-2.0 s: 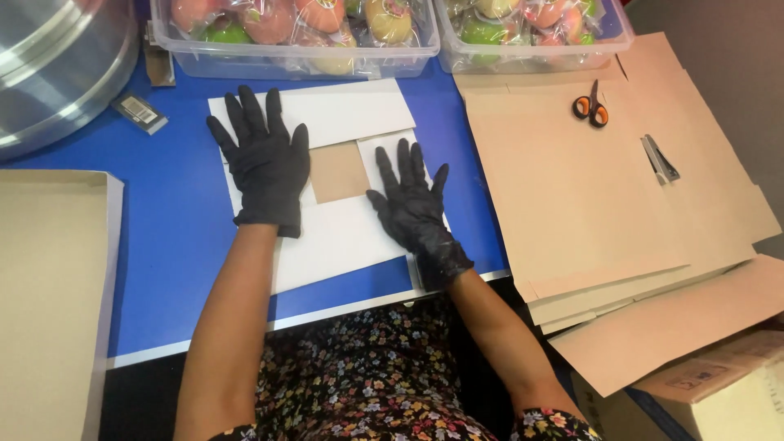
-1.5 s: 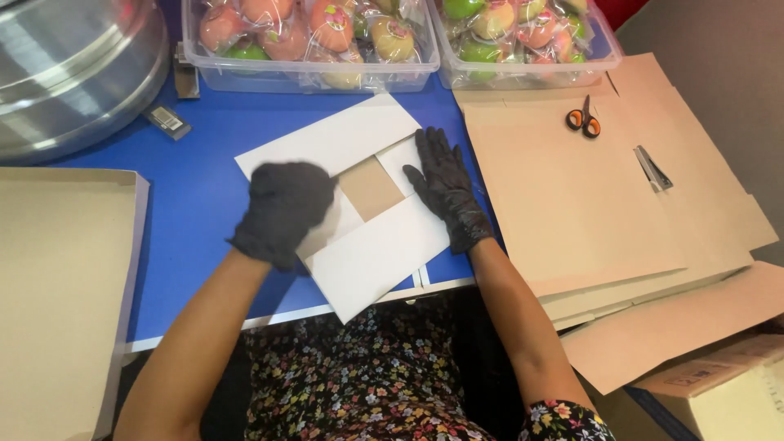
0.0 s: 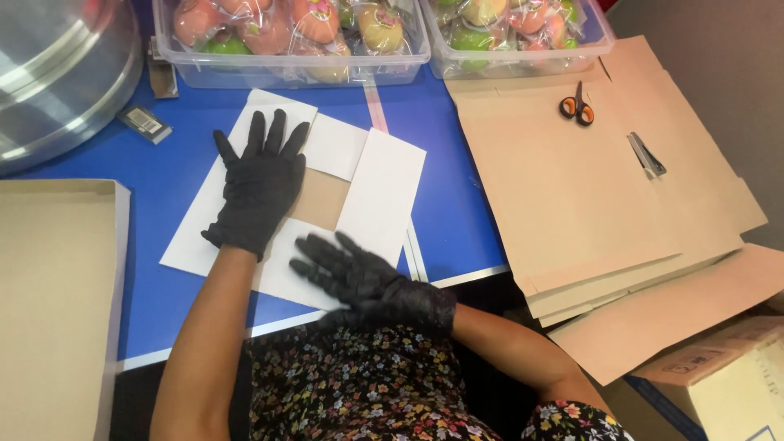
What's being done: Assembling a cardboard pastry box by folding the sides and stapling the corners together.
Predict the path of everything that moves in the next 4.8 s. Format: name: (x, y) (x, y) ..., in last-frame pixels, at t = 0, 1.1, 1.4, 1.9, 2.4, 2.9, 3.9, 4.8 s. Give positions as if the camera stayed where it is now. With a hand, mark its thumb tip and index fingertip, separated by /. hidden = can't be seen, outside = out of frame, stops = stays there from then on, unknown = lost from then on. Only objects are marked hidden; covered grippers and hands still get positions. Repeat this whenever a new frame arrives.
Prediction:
white and brown cardboard pastry box: (306, 206) (310, 208) (319, 194) (316, 189) (321, 190) (317, 196) (326, 209) (328, 206)
left hand: (300, 160)/(306, 126) (292, 161)/(274, 126) (270, 163)/(253, 139) (294, 146)/(279, 112) (293, 148)/(278, 113) (298, 153)/(285, 117) (322, 163)/(305, 125) (296, 152)/(287, 116)
right hand: (319, 327)/(292, 258) (352, 218)/(366, 167) (351, 163)/(342, 127) (327, 224)/(315, 174) (365, 146)/(356, 105) (331, 236)/(319, 176) (329, 151)/(335, 114) (330, 143)/(339, 109)

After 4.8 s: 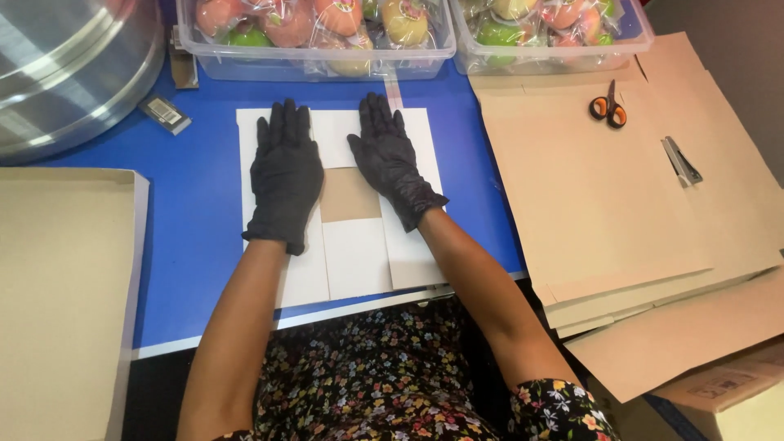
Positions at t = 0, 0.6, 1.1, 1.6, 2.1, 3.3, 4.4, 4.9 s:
white and brown cardboard pastry box: (343, 201) (342, 202) (344, 202) (338, 181) (336, 177) (335, 187) stops
left hand: (314, 146)/(306, 109) (297, 152)/(281, 115) (334, 164)/(327, 120) (363, 146)/(366, 113) (362, 146)/(368, 119) (387, 164)/(373, 127) (380, 158)/(374, 127) (377, 150)/(362, 117)
right hand: (348, 138)/(358, 103) (369, 138)/(380, 105) (353, 151)/(346, 118) (374, 137)/(364, 108) (379, 239)/(371, 194) (389, 249)/(388, 202) (385, 174)/(380, 138) (377, 226)/(375, 183)

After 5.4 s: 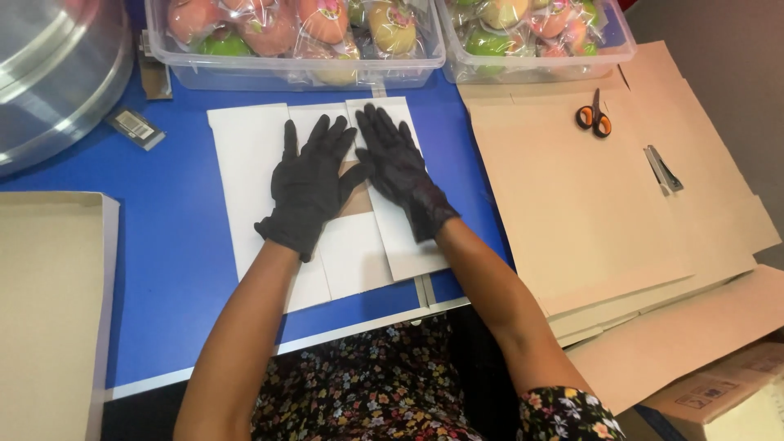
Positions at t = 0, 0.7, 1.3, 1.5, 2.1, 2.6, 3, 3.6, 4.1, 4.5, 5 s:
white and brown cardboard pastry box: (328, 198) (332, 200) (329, 191) (333, 216) (337, 218) (335, 220) (347, 213) (367, 203) (372, 200) (373, 200) (381, 211)
left hand: (370, 167)/(352, 131) (371, 165)/(349, 128) (368, 160)/(348, 122) (372, 190)/(361, 147) (360, 182)/(351, 138) (319, 161)/(298, 132) (309, 177)/(311, 144) (325, 163)/(318, 127) (287, 151)/(269, 104) (270, 137)/(224, 98) (311, 167)/(311, 130)
right hand: (356, 151)/(356, 116) (378, 245)/(373, 203) (360, 176)/(359, 137) (384, 272)/(378, 227) (367, 165)/(368, 128) (367, 229)/(356, 190) (377, 160)/(372, 126) (385, 150)/(391, 117) (313, 226)/(300, 185) (281, 163)/(275, 121) (339, 327)/(312, 280)

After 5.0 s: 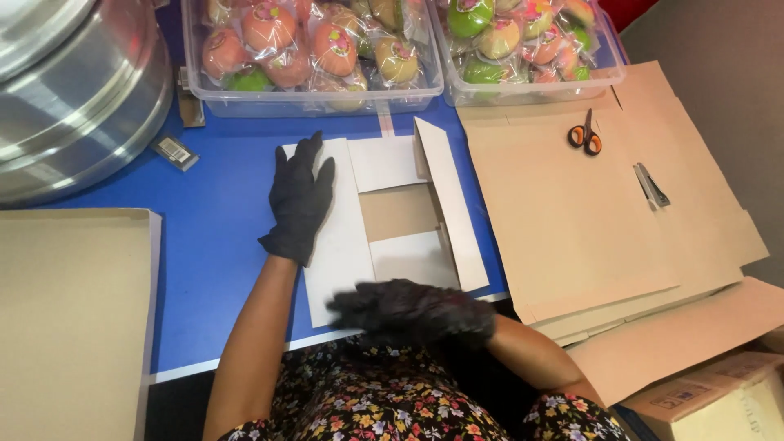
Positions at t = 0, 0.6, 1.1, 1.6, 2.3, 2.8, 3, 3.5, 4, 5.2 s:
white and brown cardboard pastry box: (385, 220) (367, 209) (368, 205) (369, 201) (367, 204) (364, 211) stops
left hand: (322, 178)/(322, 146) (334, 158)/(320, 131) (389, 172)/(383, 138) (394, 169)/(394, 142) (387, 173)/(392, 146) (386, 176)/(393, 142) (350, 162)/(352, 128) (359, 167)/(355, 141) (322, 157)/(327, 132) (404, 306)/(407, 281)
right hand: (344, 324)/(321, 282) (397, 166)/(396, 136) (392, 156)/(390, 127) (403, 256)/(403, 219) (398, 224)/(398, 189) (393, 156)/(395, 125) (390, 159)/(392, 128) (396, 257)/(395, 215) (363, 199)/(371, 160) (328, 229)/(310, 191)

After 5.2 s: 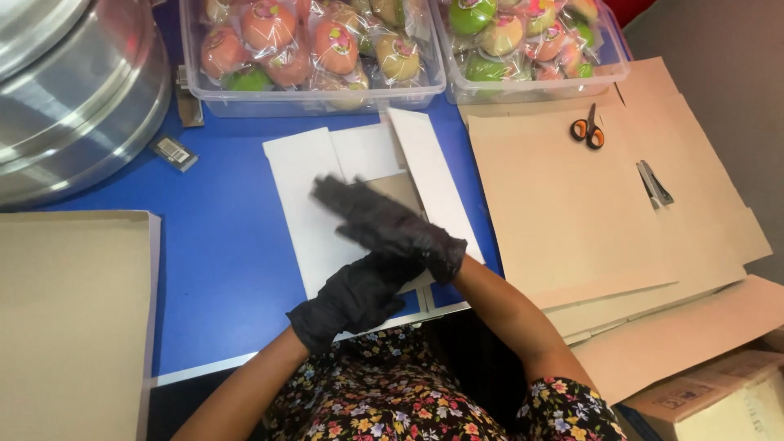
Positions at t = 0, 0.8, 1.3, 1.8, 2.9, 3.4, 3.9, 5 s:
white and brown cardboard pastry box: (374, 211) (384, 215) (380, 211) (377, 202) (378, 216) (392, 219) (386, 209) (349, 216)
left hand: (412, 304)/(415, 279) (408, 299)/(407, 280) (406, 298)/(408, 270) (344, 264)/(373, 223) (286, 216)/(291, 176) (324, 227)/(325, 191) (414, 278)/(409, 253) (410, 280)/(411, 271)
right hand: (336, 228)/(317, 190) (295, 278)/(269, 236) (257, 188)/(244, 143) (360, 192)/(353, 158) (377, 293)/(372, 274) (438, 239)/(434, 218) (452, 282)/(442, 261) (440, 280)/(436, 278)

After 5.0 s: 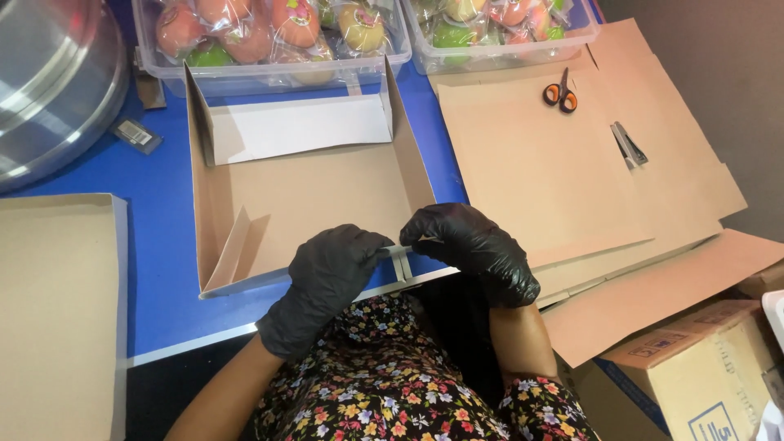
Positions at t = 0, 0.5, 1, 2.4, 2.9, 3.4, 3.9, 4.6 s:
small metal stapler: (628, 145) (640, 133) (648, 126) (471, 225) (442, 242) (414, 237) (414, 238) (414, 244)
left hand: (381, 252)/(381, 243) (384, 246)/(379, 243) (379, 239)/(380, 236) (379, 251)/(379, 239) (381, 249)/(376, 239) (381, 249)/(375, 234) (405, 273)/(391, 221) (410, 273)/(392, 222)
right hand: (408, 248)/(404, 246) (600, 121)/(614, 106) (649, 119)/(639, 132) (494, 203)/(459, 199) (429, 248)/(427, 224) (402, 247)/(406, 223) (400, 246)/(408, 223) (389, 257)/(398, 238)

